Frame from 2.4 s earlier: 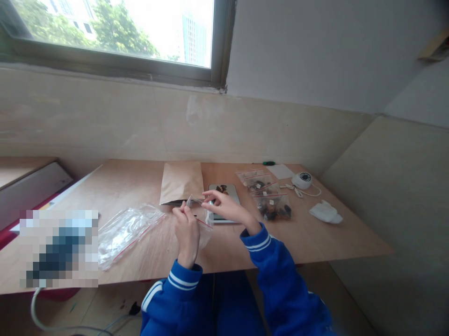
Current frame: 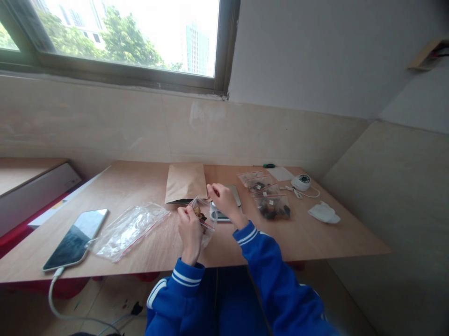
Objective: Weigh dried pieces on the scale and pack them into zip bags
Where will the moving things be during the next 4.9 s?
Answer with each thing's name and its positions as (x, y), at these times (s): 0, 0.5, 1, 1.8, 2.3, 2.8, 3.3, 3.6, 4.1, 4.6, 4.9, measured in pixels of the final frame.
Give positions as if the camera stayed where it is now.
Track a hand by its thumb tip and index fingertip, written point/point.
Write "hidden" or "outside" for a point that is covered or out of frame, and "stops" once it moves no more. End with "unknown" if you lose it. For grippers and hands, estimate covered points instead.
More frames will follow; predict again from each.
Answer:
clear zip bag with red seal: (203, 220) (197, 217) (206, 226) (215, 231) (218, 230) (209, 231) (207, 234) stops
heap of dark dried pieces: (200, 215) (196, 216) (208, 229) (215, 236) (217, 233) (208, 236) (207, 237) (207, 239) stops
left hand: (188, 206)/(192, 213) (178, 210)/(184, 211) unknown
right hand: (210, 186)/(210, 198) (202, 229)/(211, 206) (224, 223)/(213, 218) (246, 221)/(238, 219) (249, 223)/(243, 220) (209, 226)/(206, 219) (210, 221)/(207, 231) (204, 228)/(207, 229) (210, 223)/(209, 230) stops

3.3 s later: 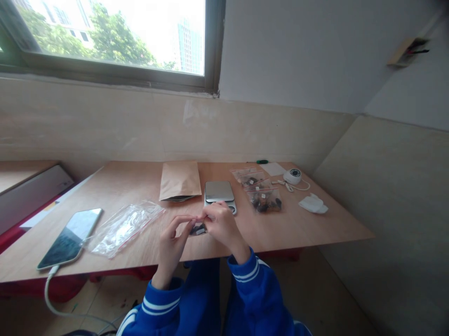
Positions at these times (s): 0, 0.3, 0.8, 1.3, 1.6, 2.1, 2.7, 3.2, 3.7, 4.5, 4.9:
left hand: (195, 224)/(195, 221) (191, 221)/(192, 220) (197, 222)/(196, 221) (192, 220)/(191, 220) (194, 220)/(193, 220) (192, 219)/(194, 219) (193, 220)/(192, 219) (186, 220)/(184, 220) (190, 223)/(191, 222) stops
right hand: (201, 214)/(199, 224) (196, 221)/(199, 222) (202, 216)/(201, 223) (200, 220)/(201, 221) (200, 218)/(201, 222) (200, 219)/(200, 218) (200, 213)/(200, 220) (196, 217)/(198, 222) (195, 221)/(197, 219) (199, 221)/(199, 222) (209, 220)/(203, 225)

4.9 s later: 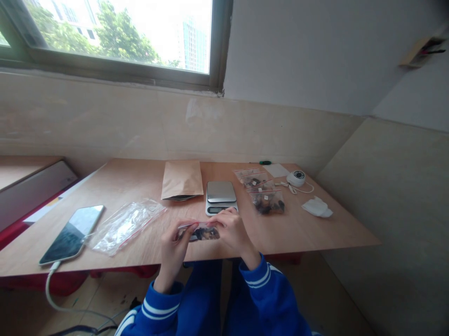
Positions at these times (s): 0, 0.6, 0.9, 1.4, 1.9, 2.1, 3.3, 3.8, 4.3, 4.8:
clear zip bag with red seal: (201, 231) (202, 231) (203, 233) (223, 228) (272, 209) (269, 206) stops
brown kraft paper pouch: (182, 180) (182, 180) (182, 180) (182, 180) (182, 180) (182, 179) (192, 185) (191, 185) (189, 182) (190, 179)
heap of dark dried pieces: (203, 233) (203, 236) (203, 238) (228, 233) (272, 212) (270, 210) stops
left hand: (194, 225)/(194, 223) (180, 218)/(190, 225) (176, 217)/(186, 225) (190, 218)/(199, 222) (175, 204)/(175, 196) (173, 200)/(174, 187) (185, 196)/(188, 193) (185, 195)/(187, 192) (180, 187)/(182, 185) (179, 179)/(179, 178)
right hand: (210, 220)/(205, 226) (214, 219)/(212, 223) (224, 217)/(220, 225) (251, 208)/(245, 215) (278, 206)/(290, 202) (267, 211)/(277, 206) (185, 190)/(178, 189) (180, 188)/(175, 188) (190, 196)/(180, 196) (226, 182)/(228, 177)

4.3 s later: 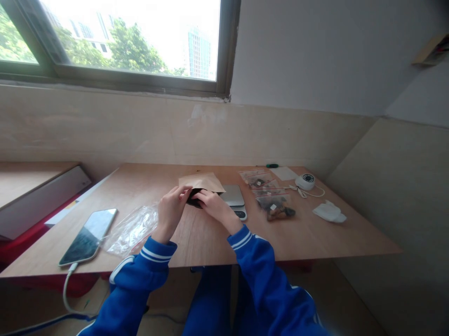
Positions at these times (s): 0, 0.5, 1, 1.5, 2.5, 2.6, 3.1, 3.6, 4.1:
brown kraft paper pouch: (201, 186) (201, 183) (205, 181) (199, 181) (198, 188) (197, 188) (200, 183) (202, 177) (202, 179)
orange-brown dried piece: hidden (228, 188) (202, 226) (232, 192) (232, 191) (232, 191) (232, 191) hidden hidden
left hand: (191, 190)/(192, 189) (190, 183)/(189, 182) (191, 179)/(192, 179) (185, 182)/(185, 180) (189, 200)/(193, 197) (188, 198)/(191, 195) (189, 185)/(190, 184) (188, 175)/(188, 174) (187, 177)/(187, 176)
right hand: (200, 200)/(190, 199) (235, 186)/(237, 180) (208, 221)/(208, 216) (231, 196)/(228, 190) unknown

